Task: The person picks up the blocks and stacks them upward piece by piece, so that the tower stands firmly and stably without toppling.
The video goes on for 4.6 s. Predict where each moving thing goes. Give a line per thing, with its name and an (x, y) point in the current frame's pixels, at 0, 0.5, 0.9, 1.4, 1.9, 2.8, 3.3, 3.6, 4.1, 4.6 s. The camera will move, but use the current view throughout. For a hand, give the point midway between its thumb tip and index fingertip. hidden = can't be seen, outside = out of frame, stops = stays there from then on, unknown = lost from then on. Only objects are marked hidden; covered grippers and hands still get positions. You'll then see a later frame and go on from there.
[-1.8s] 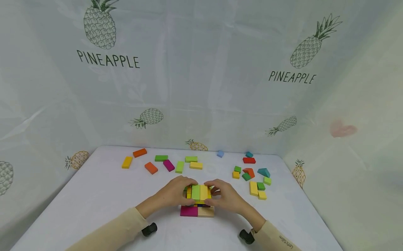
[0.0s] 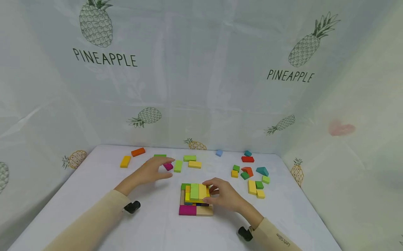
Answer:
orange rectangular block: (150, 168) (150, 168) (149, 170) (164, 174) (189, 183) (197, 186) stops
left hand: (172, 170) (151, 171) (149, 173) (164, 178) (191, 186) (199, 189) (200, 190) (200, 190) (197, 188) (173, 168)

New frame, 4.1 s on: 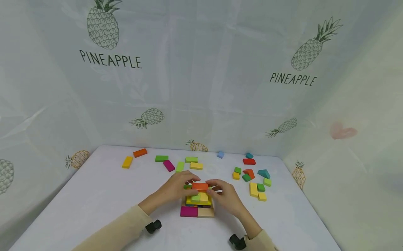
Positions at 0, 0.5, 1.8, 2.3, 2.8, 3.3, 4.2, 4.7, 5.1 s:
magenta rectangular block: (169, 166) (169, 166) (168, 170) (189, 182) (199, 191) (201, 193) stops
left hand: (199, 189) (175, 169) (169, 172) (189, 186) (200, 194) (203, 198) (200, 194) (195, 186) (181, 172)

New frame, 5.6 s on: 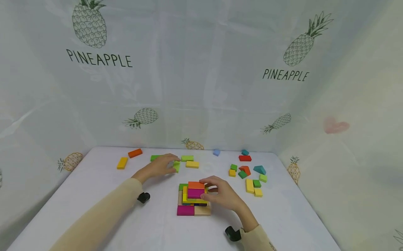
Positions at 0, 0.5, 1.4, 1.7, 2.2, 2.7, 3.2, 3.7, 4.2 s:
light green rectangular block: (176, 167) (176, 168) (173, 172) (174, 175) (181, 174) (189, 181) (196, 183) stops
left hand: (178, 168) (177, 170) (172, 174) (172, 177) (178, 177) (187, 185) (194, 187) stops

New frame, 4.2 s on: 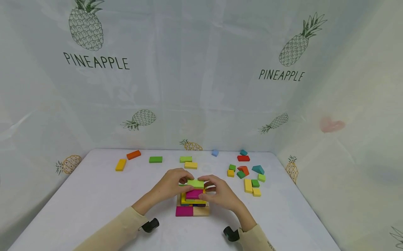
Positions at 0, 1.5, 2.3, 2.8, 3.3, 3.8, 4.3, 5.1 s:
green rectangular block: (156, 160) (156, 159) (159, 162) (175, 170) (190, 186) (195, 189) stops
left hand: (194, 188) (154, 162) (157, 165) (173, 174) (188, 189) (193, 193) (193, 196) (193, 197)

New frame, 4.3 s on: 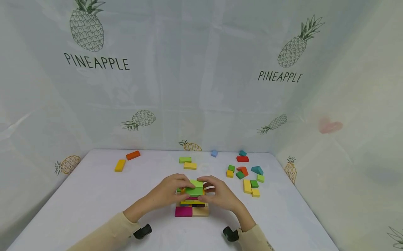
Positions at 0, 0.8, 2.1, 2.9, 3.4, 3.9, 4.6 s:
golden yellow rectangular block: (120, 165) (120, 165) (120, 165) (121, 163) (121, 164) (124, 166) (156, 168)
left hand: (192, 196) (192, 197) (167, 173) (123, 163) (119, 166) (122, 169) (154, 171)

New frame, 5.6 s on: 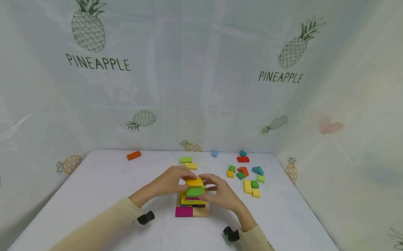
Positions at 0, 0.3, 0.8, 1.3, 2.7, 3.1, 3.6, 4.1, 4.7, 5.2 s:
dark orange rectangular block: (133, 155) (133, 155) (133, 155) (133, 155) (134, 155) (134, 156) (137, 162) (153, 167) (183, 183) (193, 189)
left hand: (194, 186) (194, 186) (194, 186) (194, 186) (135, 157) (134, 159) (136, 164) (151, 170) (184, 187) (194, 193)

